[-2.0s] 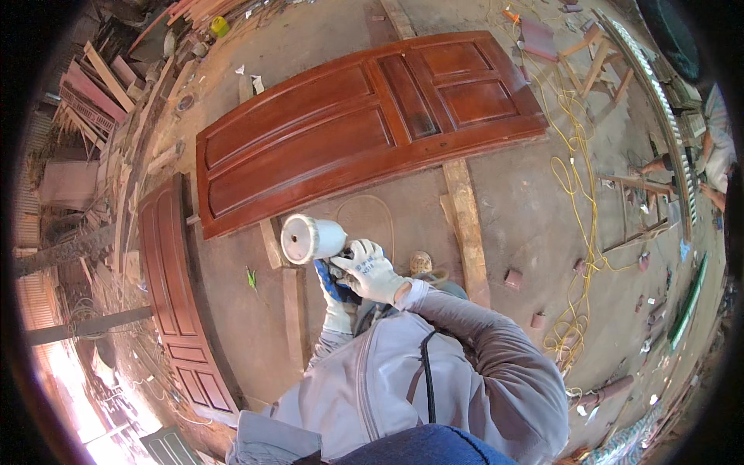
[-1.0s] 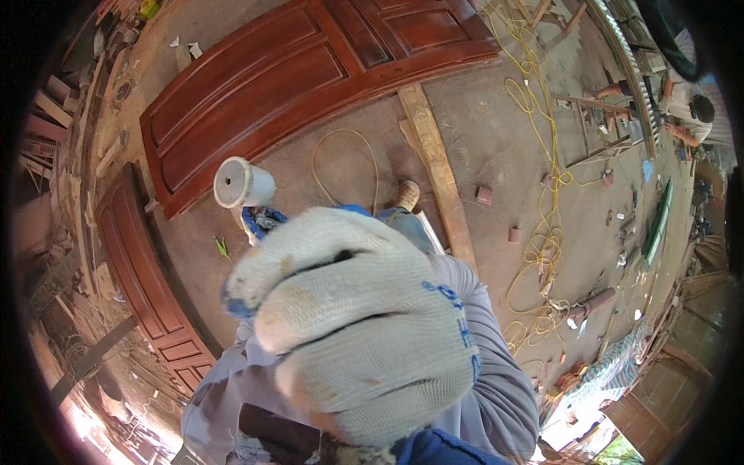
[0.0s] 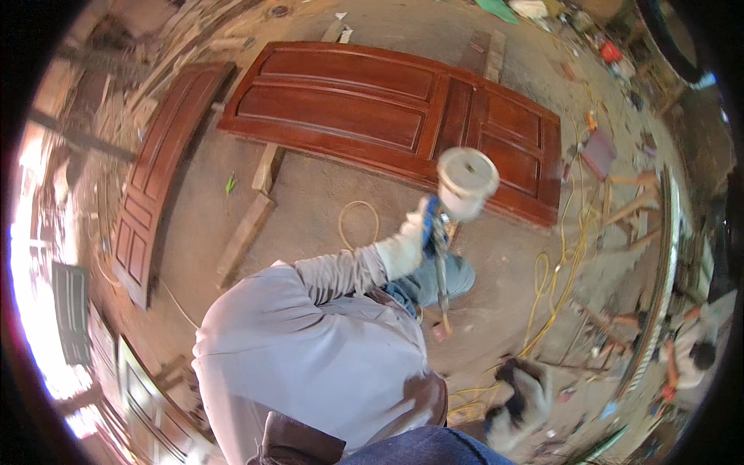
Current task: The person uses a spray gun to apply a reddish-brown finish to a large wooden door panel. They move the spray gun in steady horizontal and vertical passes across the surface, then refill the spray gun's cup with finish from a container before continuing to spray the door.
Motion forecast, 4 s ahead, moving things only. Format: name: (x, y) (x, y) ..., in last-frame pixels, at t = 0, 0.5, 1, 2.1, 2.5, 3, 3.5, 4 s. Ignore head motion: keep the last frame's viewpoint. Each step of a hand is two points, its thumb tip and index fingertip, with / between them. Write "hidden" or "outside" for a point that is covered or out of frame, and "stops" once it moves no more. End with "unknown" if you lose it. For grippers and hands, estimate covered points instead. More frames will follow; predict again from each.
spray gun with white cup: (456, 203) (573, 299) (627, 248) (488, 258) (428, 247) (320, 157) (334, 78) (291, 81)
left hand: (422, 197)/(438, 214) (561, 263)/(557, 276) (615, 239)/(603, 250) (463, 280)/(478, 264) (408, 274)/(422, 256) (304, 176)/(314, 168) (289, 186)/(288, 190) (285, 184)/(284, 183)
right hand: (500, 395)/(508, 376) (527, 322)/(551, 306) (604, 259)/(612, 249) (521, 282)/(512, 274) (457, 284)/(432, 272) (334, 179)/(313, 160) (325, 97)/(326, 86) (282, 91)/(285, 86)

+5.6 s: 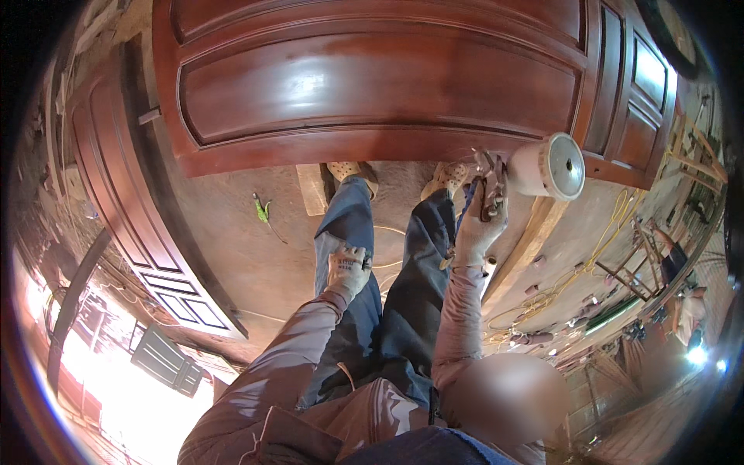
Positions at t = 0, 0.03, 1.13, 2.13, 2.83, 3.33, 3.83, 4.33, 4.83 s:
spray gun with white cup: (517, 174) (519, 178) (550, 180) (597, 170) (590, 210) (561, 227) (599, 169) (629, 163) (637, 149)
left hand: (368, 260)/(361, 258) (367, 259)/(361, 256) (455, 285)/(448, 268) (475, 290)/(469, 272) (460, 296)/(455, 279) (457, 296)/(451, 278) (473, 289)/(465, 271) (485, 275)/(477, 259) (483, 275)/(476, 260)
right hand: (473, 180)/(481, 170) (476, 185)/(485, 176) (530, 202)/(536, 195) (575, 177)/(583, 168) (573, 206)/(577, 201) (541, 239)/(547, 231) (576, 182)/(587, 167) (611, 160)/(613, 155) (625, 134)/(628, 132)

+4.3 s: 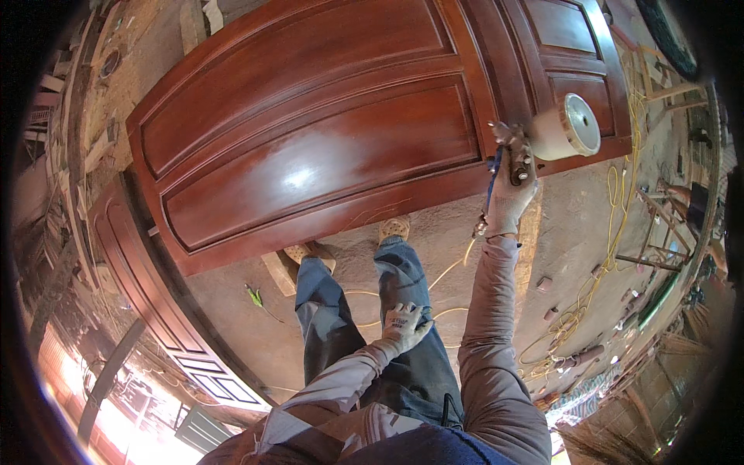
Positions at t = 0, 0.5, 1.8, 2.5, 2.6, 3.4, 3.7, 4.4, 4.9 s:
spray gun with white cup: (535, 139) (539, 116) (530, 43) (549, 154) (553, 198) (534, 298) (523, 321) (573, 277) (710, 287)
left hand: (430, 324)/(420, 310) (430, 323)/(421, 310) (363, 304)/(360, 293) (347, 300)/(346, 290) (346, 300)/(345, 291) (341, 273)/(339, 262) (323, 257)/(315, 251) (419, 246)/(409, 250) (550, 193)/(544, 193)
right hand: (504, 151)/(511, 143) (511, 110)/(519, 105) (502, 34)/(508, 37) (529, 148)/(530, 146) (530, 190)/(532, 187) (514, 291)/(523, 283) (497, 329)/(512, 319) (546, 296)/(554, 280) (701, 292)/(706, 282)

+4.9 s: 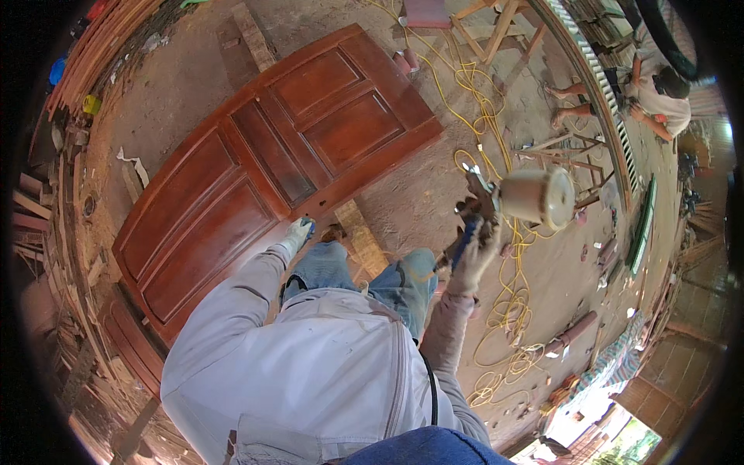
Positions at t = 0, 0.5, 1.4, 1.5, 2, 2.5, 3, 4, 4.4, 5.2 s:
spray gun with white cup: (508, 200) (602, 156) outside outside outside outside outside (310, 0) (294, 3) (255, 6)
left hand: (314, 221)/(315, 222) (345, 221)/(349, 225) (456, 94)/(451, 99) (455, 80)/(451, 85) (471, 88)/(474, 85) (380, 3)/(376, 8) outside outside outside outside
right hand: (477, 219)/(493, 201) (591, 182)/(593, 160) outside outside outside outside outside outside outside/(302, 3) (271, 1)/(263, 7)

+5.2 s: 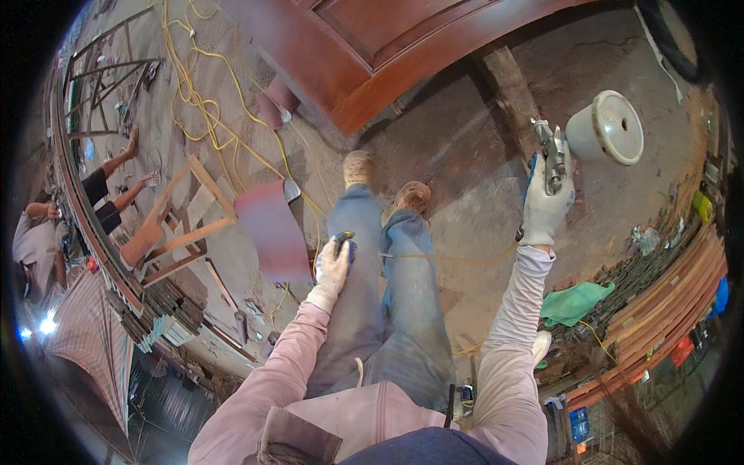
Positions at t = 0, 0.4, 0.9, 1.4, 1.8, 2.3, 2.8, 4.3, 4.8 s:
spray gun with white cup: (575, 142) (527, 104) (511, 59) (609, 43) (626, 72) (639, 83) (633, 95) (386, 87) (362, 119)
left hand: (346, 243)/(348, 236) (414, 244)/(411, 237) (420, 211)/(417, 209) (421, 195)/(417, 193) (421, 195)/(415, 195) (444, 218)/(437, 216) (453, 221)/(445, 219) (327, 222)/(327, 221) (313, 224)/(315, 221)
right hand: (539, 157)/(555, 141) (510, 137)/(517, 113) (491, 96)/(496, 67) (589, 50)/(590, 45) (604, 78)/(613, 70) (623, 95)/(627, 83) (622, 111)/(620, 92) (354, 112)/(371, 98) (326, 153)/(345, 136)

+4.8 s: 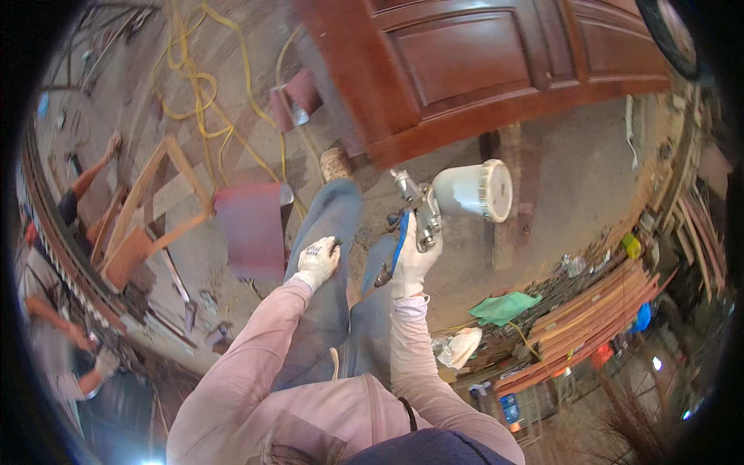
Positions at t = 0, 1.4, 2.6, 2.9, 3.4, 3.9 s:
spray gun with white cup: (448, 198) (609, 205) (609, 164) (601, 100) (622, 145) (630, 127)
left hand: (337, 248)/(335, 243) (432, 241)/(431, 236) (464, 219)/(458, 215) (469, 208)/(463, 205) (472, 201)/(466, 197) (473, 200)/(466, 197)
right hand: (412, 217)/(424, 202) (596, 202)/(604, 198) (596, 158)/(600, 151) (589, 105)/(590, 98) (609, 134)/(614, 132) (616, 118)/(620, 115)

